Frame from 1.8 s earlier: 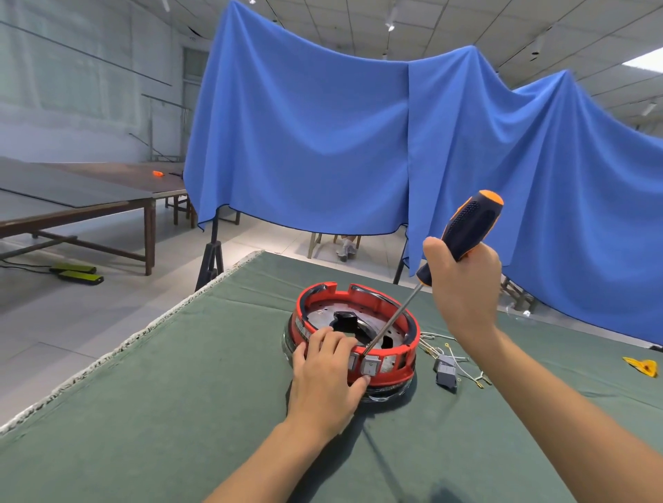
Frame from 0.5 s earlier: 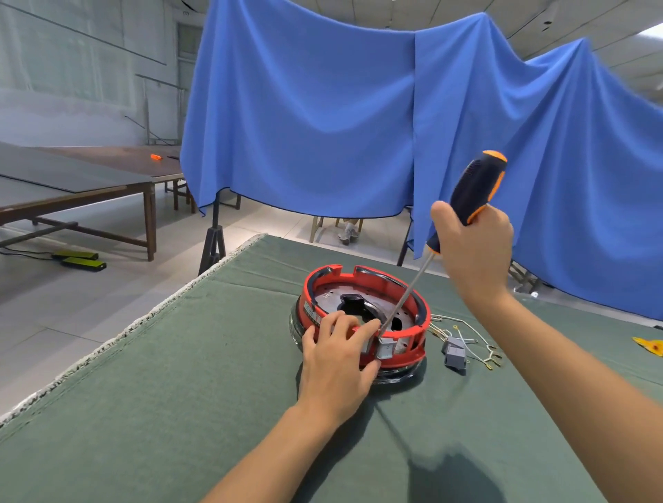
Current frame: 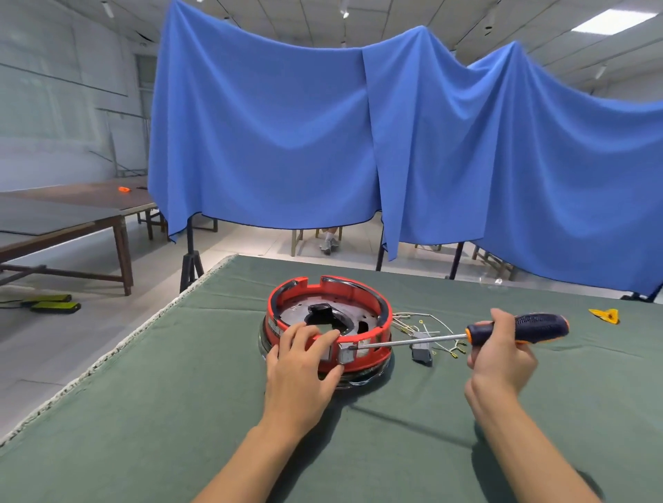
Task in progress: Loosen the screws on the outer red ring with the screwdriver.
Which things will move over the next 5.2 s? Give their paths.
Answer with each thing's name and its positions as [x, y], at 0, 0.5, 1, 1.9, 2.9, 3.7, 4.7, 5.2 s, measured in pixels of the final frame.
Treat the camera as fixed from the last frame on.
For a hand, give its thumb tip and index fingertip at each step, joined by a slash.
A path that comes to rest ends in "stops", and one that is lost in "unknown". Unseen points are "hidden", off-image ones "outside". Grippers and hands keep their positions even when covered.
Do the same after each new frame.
black and orange screwdriver: [474, 334] [475, 367] [475, 370] [473, 370] [437, 330] [469, 364] stops
right hand: [493, 310]/[479, 326] [495, 350]/[484, 363] [494, 354]/[481, 368] [494, 355]/[481, 368] [452, 315]/[444, 327] [493, 347]/[473, 358] [494, 352]/[477, 362] [490, 353]/[471, 361]

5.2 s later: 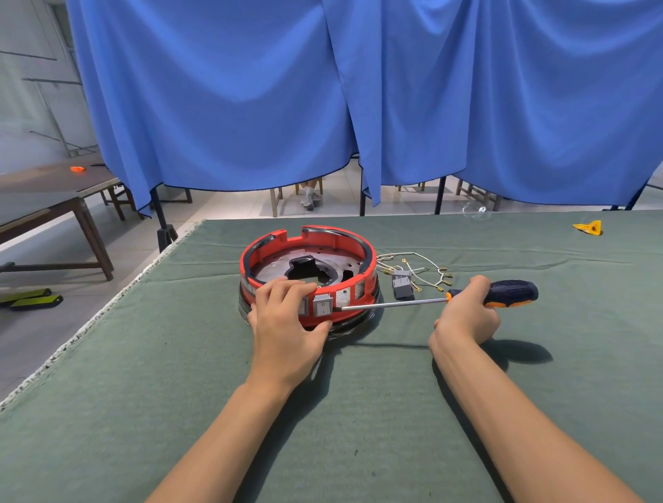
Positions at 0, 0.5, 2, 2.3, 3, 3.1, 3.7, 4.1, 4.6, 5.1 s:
black and orange screwdriver: [454, 298] [440, 286] [438, 280] [418, 272] [426, 280] [428, 282] [427, 281] [435, 276] [431, 250] [440, 271]
right hand: [476, 281]/[457, 292] [467, 270]/[446, 281] [462, 262]/[441, 274] [439, 250]/[425, 264] [450, 260]/[430, 274] [453, 262]/[432, 276] [451, 260]/[433, 272] [461, 253]/[439, 268] [452, 212]/[434, 237] [463, 243]/[441, 263]

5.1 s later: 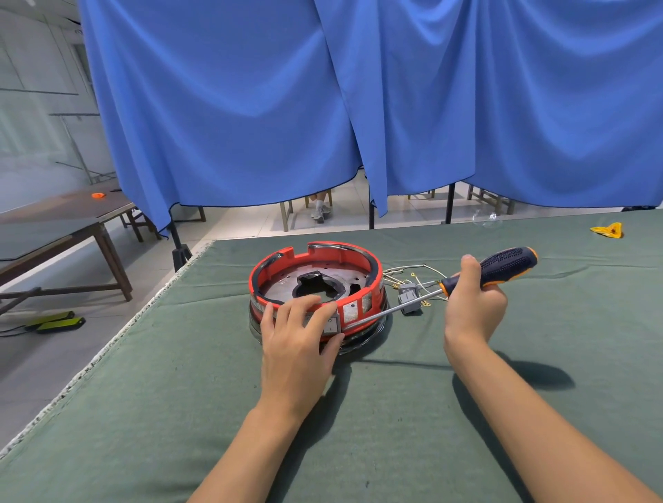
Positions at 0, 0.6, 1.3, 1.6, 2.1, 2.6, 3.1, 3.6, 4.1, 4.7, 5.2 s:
black and orange screwdriver: [449, 286] [438, 273] [367, 289] [346, 303] [407, 265] [461, 281] [454, 251] [396, 238] [348, 247] [347, 241] [325, 230]
round base with red ring: [317, 295] [317, 295] [300, 301] [300, 301] [310, 300] [314, 296] [316, 297] [316, 298] [312, 308] stops
small gray cube switch: [331, 324] [321, 332] [312, 326] [310, 310] [366, 279] [434, 303] stops
left hand: [335, 338]/[331, 305] [340, 329]/[326, 304] [326, 319]/[315, 305] [309, 319]/[310, 286] [319, 340]/[314, 305] [321, 339]/[313, 305] [313, 330]/[297, 296] [308, 329]/[292, 296] [319, 338]/[300, 311] [321, 331]/[309, 303] [331, 334]/[312, 307]
right hand: [470, 258]/[449, 279] [456, 238]/[440, 263] [336, 295]/[335, 269] [302, 324]/[329, 294] [361, 284]/[392, 257] [436, 282]/[454, 277] [423, 229]/[439, 217] [381, 228]/[387, 239] [341, 208]/[368, 234] [347, 204]/[371, 227] [315, 196]/[340, 196]

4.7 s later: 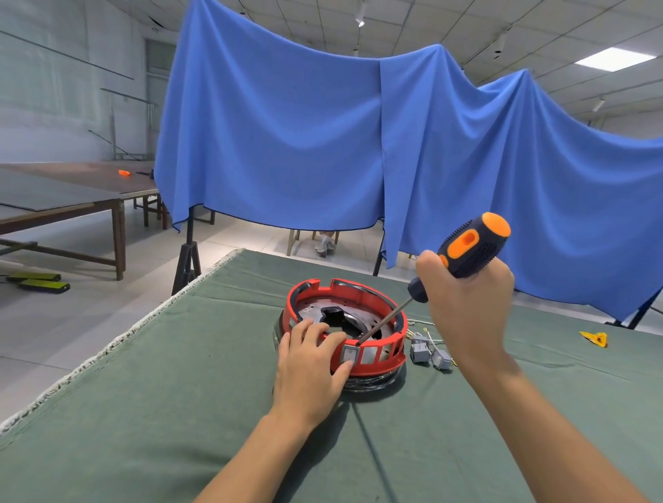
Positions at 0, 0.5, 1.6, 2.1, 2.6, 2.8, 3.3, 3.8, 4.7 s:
black and orange screwdriver: [421, 287] [406, 275] [403, 241] [408, 256] [364, 248] [352, 249] [333, 258] [441, 248] [442, 264]
left hand: [352, 356]/[345, 329] [360, 360]/[346, 332] [362, 362]/[346, 332] [359, 361]/[347, 331] [357, 362]/[343, 333] [356, 362]/[340, 333] [363, 359]/[343, 337] [362, 355]/[351, 330] [344, 341]/[348, 327]
right hand: [428, 261]/[443, 283] [407, 249]/[424, 253] [400, 209]/[407, 226] [412, 226]/[424, 243] [363, 217]/[377, 235] [347, 220]/[362, 238] [316, 224]/[334, 238] [447, 213]/[463, 234] [449, 232]/[454, 251]

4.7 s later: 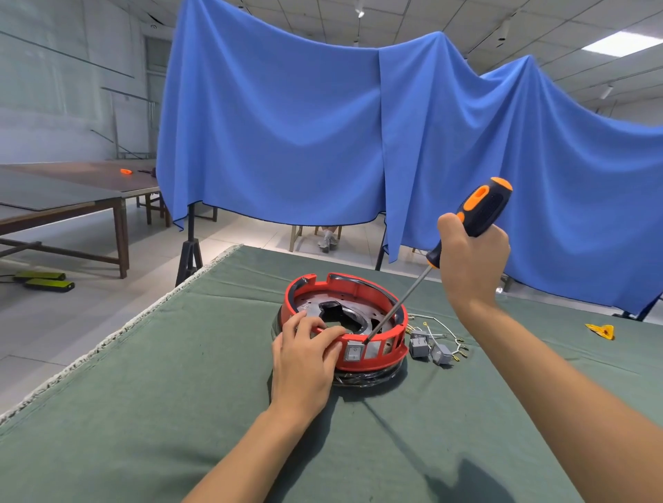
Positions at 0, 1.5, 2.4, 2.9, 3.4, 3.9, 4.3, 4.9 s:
black and orange screwdriver: [437, 256] [480, 334] [447, 340] [475, 367] [458, 353] [437, 335] [465, 352] [476, 367]
right hand: [444, 222]/[449, 242] [500, 313]/[494, 326] [459, 324]/[454, 334] [504, 356]/[486, 364] [486, 341]/[467, 346] [460, 319]/[447, 331] [492, 339]/[474, 350] [509, 354]/[488, 363]

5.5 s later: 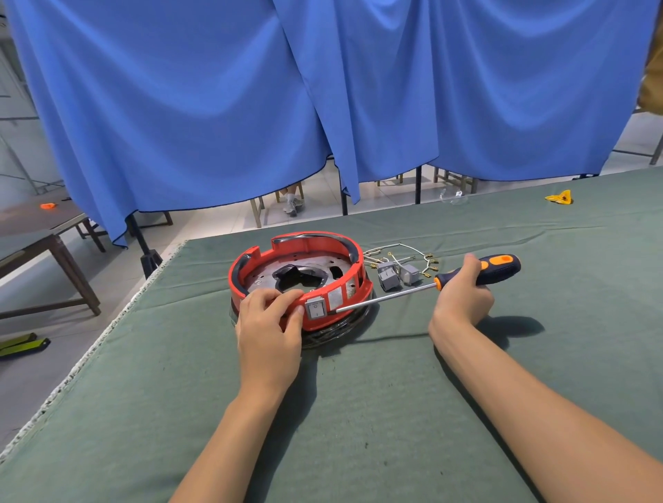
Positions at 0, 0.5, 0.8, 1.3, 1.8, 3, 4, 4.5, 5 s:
black and orange screwdriver: [442, 281] [444, 282] [431, 275] [400, 264] [402, 266] [422, 268] [428, 274] [421, 278] [438, 212]
small gray cube switch: [316, 308] [316, 308] [316, 308] [316, 308] [316, 308] [316, 308] [325, 302] [329, 305] [317, 299]
left hand: [298, 306]/[298, 289] [299, 305]/[302, 287] [299, 302]/[301, 286] [300, 305]/[304, 287] [298, 304]/[305, 287] [304, 297]/[310, 282] [328, 321]/[324, 287] [331, 321]/[323, 291] [330, 301]/[316, 298]
right hand: [470, 256]/[451, 272] [472, 261]/[452, 273] [458, 255]/[436, 269] [421, 237]/[411, 255] [422, 240]/[413, 257] [448, 244]/[424, 261] [452, 245]/[433, 269] [425, 258]/[427, 278] [433, 185]/[448, 199]

